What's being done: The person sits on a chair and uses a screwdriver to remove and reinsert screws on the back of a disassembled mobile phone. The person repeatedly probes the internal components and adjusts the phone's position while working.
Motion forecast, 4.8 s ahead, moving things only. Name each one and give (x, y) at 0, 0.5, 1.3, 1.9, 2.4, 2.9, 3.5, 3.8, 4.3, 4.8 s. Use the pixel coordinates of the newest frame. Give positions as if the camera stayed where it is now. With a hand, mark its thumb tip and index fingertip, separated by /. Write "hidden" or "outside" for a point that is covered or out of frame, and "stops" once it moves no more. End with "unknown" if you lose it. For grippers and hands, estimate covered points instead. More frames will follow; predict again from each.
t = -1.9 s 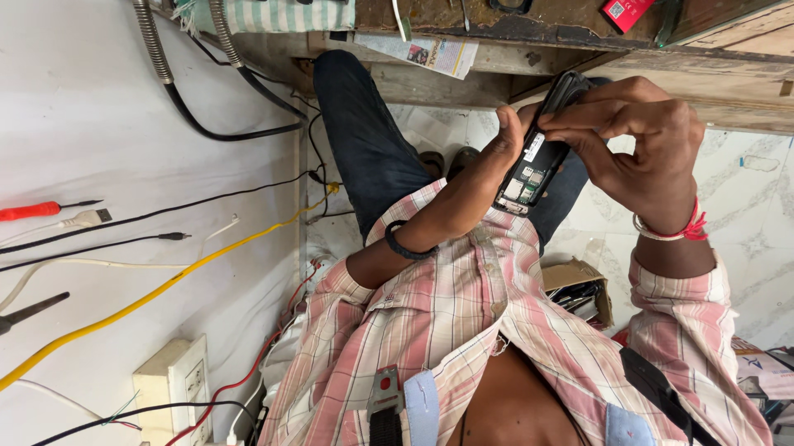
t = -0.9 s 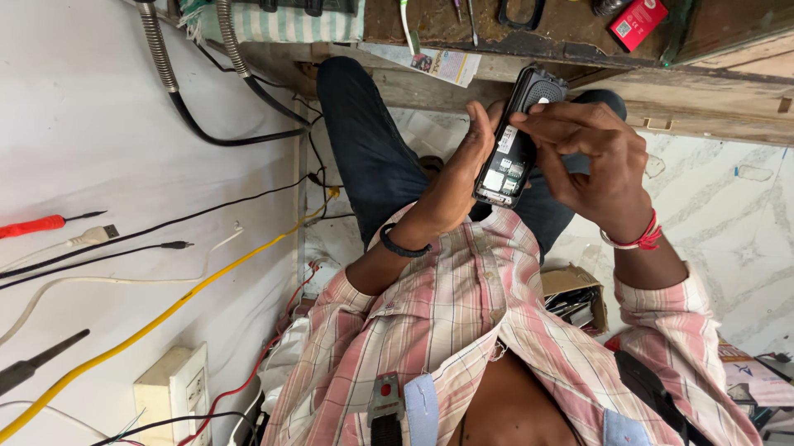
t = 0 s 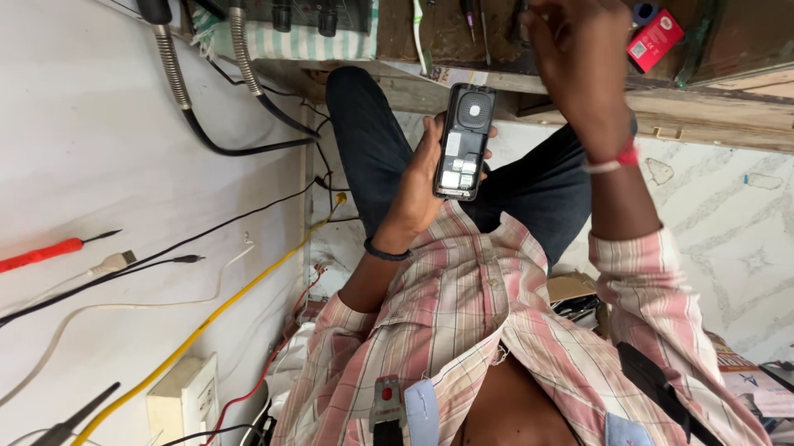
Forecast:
black mobile phone with open back: (464, 141) (433, 119) (486, 126) (496, 133) (507, 135) (513, 139) (516, 136) (520, 136) (517, 138) (513, 136)
purple and black screwdriver: (468, 14) (492, 54) (545, 142) (559, 146) (568, 144) (573, 143) stops
left hand: (424, 120)/(477, 110) (390, 104)/(443, 81) (442, 112)/(503, 101) (453, 117)/(515, 109) (464, 119)/(524, 115) (469, 121)/(531, 117) (473, 137)/(524, 119) (477, 139)/(526, 119) stops

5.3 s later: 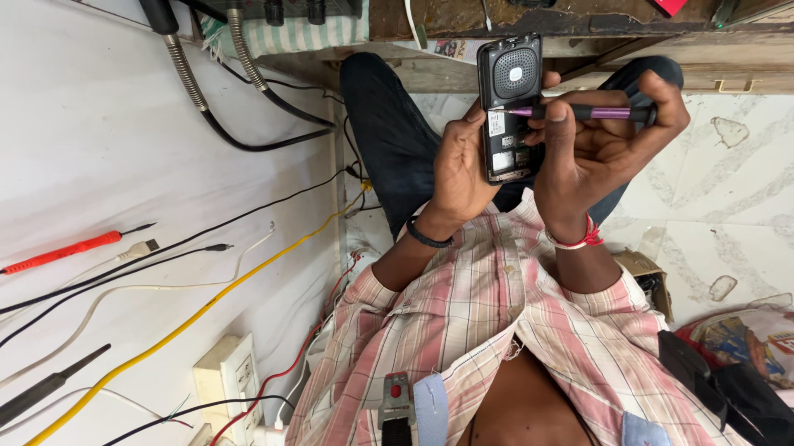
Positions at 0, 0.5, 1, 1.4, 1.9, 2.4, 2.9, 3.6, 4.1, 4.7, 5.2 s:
black mobile phone with open back: (511, 109) (508, 110) (512, 110) (511, 108) (519, 107) (507, 101) (507, 97) (504, 125) (478, 127) (475, 124) (468, 112)
purple and black screwdriver: (574, 113) (574, 120) (565, 136) (552, 133) (554, 115) (631, 93) (555, 119) (599, 160) (628, 188) (658, 216) (654, 197)
left hand: (468, 115)/(518, 93) (475, 112)/(516, 97) (478, 116)/(525, 96) (474, 116)/(513, 92) (470, 101)/(513, 96) (470, 77)/(525, 69) (467, 84)/(519, 73) (458, 109)/(490, 101) (434, 121)/(456, 102) (435, 116)/(465, 105) (435, 103)/(478, 90)
right hand: (559, 99)/(637, 89) (558, 107)/(637, 100) (546, 127)/(628, 122) (537, 136)/(592, 132) (540, 116)/(599, 102) (644, 80)/(705, 43) (526, 110)/(530, 115) (566, 118)/(555, 115) (653, 127)/(621, 139) (689, 159)/(662, 169) (674, 139)/(651, 148)

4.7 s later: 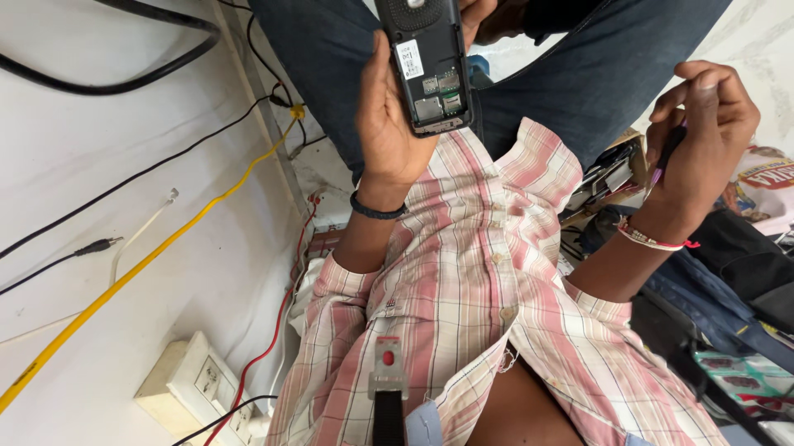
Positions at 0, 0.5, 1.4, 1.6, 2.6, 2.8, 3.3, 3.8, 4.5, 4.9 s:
black mobile phone with open back: (428, 59) (415, 52) (458, 57) (453, 60) (486, 55) (483, 46) (466, 42) (469, 39) (490, 40) (500, 37)
purple and black screwdriver: (667, 149) (668, 134) (547, 115) (514, 109) hidden hidden hidden (574, 167) hidden hidden
left hand: (370, 56)/(409, 34) (365, 45)/(424, 15) (410, 45)/(475, 17) (418, 44)/(487, 26) (435, 38)/(505, 12) (428, 36)/(501, 6) (406, 24)/(486, 4) (411, 33)/(483, 2) (434, 33)/(508, 7) (446, 26)/(523, 2)
right hand: (716, 70)/(676, 83) (704, 51)/(668, 63) (520, 85)/(506, 91) (492, 94)/(483, 101) (472, 126)/(479, 123) (476, 127)/(487, 128) (520, 123)/(523, 122) (514, 130)/(556, 137) (505, 140)/(541, 166) (520, 146)/(535, 178)

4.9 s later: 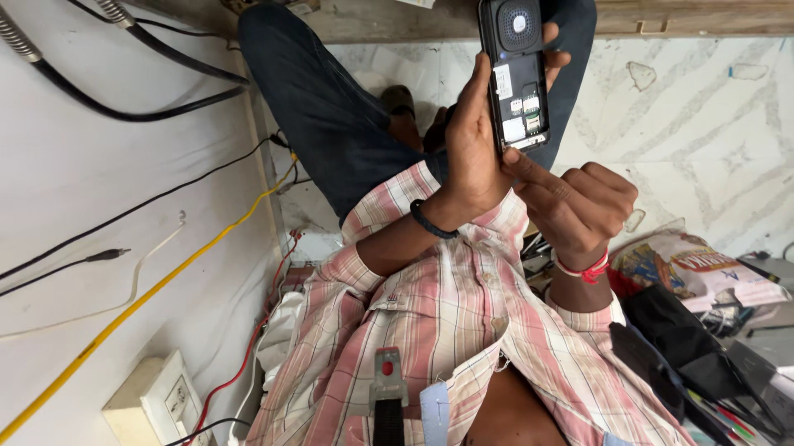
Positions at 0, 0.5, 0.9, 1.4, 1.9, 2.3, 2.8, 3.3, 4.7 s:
black mobile phone with open back: (515, 74) (521, 69) (523, 62) (519, 60) (495, 55) (513, 59) (521, 59) (523, 61) (544, 61)
purple and black screwdriver: hidden hidden (555, 202) (542, 232) (570, 220) (619, 200) (587, 205) (591, 205) (612, 189)
left hand: (473, 61)/(534, 50) (477, 51)/(545, 44) (476, 47)/(542, 36) (475, 42)/(534, 30) (448, 40)/(503, 23) (461, 41)/(527, 25) (463, 42)/(543, 30) (468, 43)/(551, 33) (493, 32)/(578, 25)
right hand: (525, 162)/(536, 188) (518, 166)/(527, 183) (528, 158)/(542, 177) (555, 190)/(558, 189) (556, 228)/(591, 179) (586, 183)/(725, 217) (562, 186)/(666, 235) (562, 184)/(673, 231) (586, 168)/(713, 209)

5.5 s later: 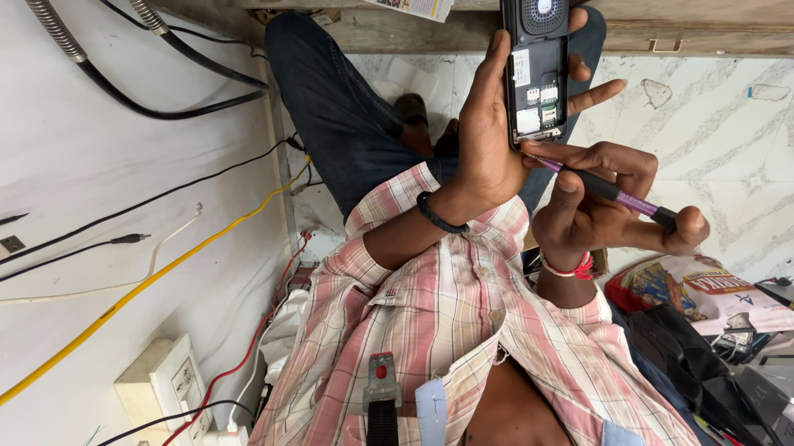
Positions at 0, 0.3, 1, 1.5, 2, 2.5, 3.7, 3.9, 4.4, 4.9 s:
black mobile phone with open back: (537, 66) (539, 65) (541, 67) (542, 65) (556, 65) (562, 63) (586, 50) (585, 51) (585, 52) (568, 52)
purple and black screwdriver: (602, 187) (590, 200) (598, 197) (605, 188) (605, 194) (611, 196) (659, 182) (656, 180) (643, 178) (606, 160)
left hand: (489, 41)/(571, 36) (496, 46)/(561, 26) (499, 41)/(573, 35) (512, 48)/(553, 33) (540, 76)/(567, 31) (553, 86)/(562, 7) (559, 139)/(580, 5) (552, 138)/outside (552, 121)/(585, 0) (536, 70)/(565, 4)
right hand: (578, 166)/(692, 205) (560, 177)/(643, 206) (571, 173)/(677, 225) (581, 169)/(692, 212) (582, 172)/(684, 218) (591, 173)/(692, 223) (630, 152)/(760, 200) (620, 152)/(753, 198) (608, 150)/(731, 196) (562, 158)/(657, 165)

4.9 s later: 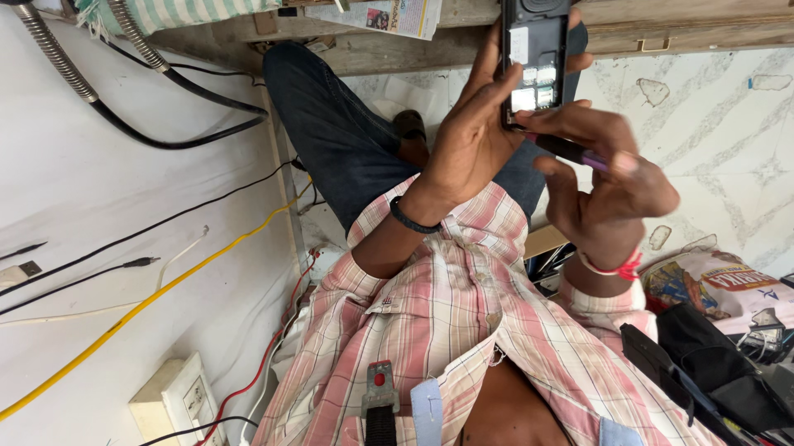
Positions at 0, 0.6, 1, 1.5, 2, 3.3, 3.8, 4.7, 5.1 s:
black mobile phone with open back: (533, 55) (517, 46) (518, 39) (510, 52) (502, 91) (495, 122) (498, 121) (494, 119) (504, 121)
purple and black screwdriver: (568, 150) (525, 138) (513, 138) (503, 146) (502, 208) (577, 88) (570, 82) (551, 68) (552, 78)
left hand: (505, 74)/(527, 11) (480, 56)/(508, 12) (481, 51)/(512, 6) (476, 66)/(507, 19) (468, 105)/(501, 72) (468, 140)/(486, 96) (473, 140)/(492, 96) (469, 135)/(495, 93) (477, 137)/(501, 92)
right hand: (532, 153)/(610, 150) (536, 134)/(547, 123) (522, 148)/(526, 130) (516, 161)/(513, 144) (471, 212)/(472, 210) (543, 81)/(642, 76) (561, 80)/(610, 69) (556, 75)/(585, 52) (557, 73)/(588, 56)

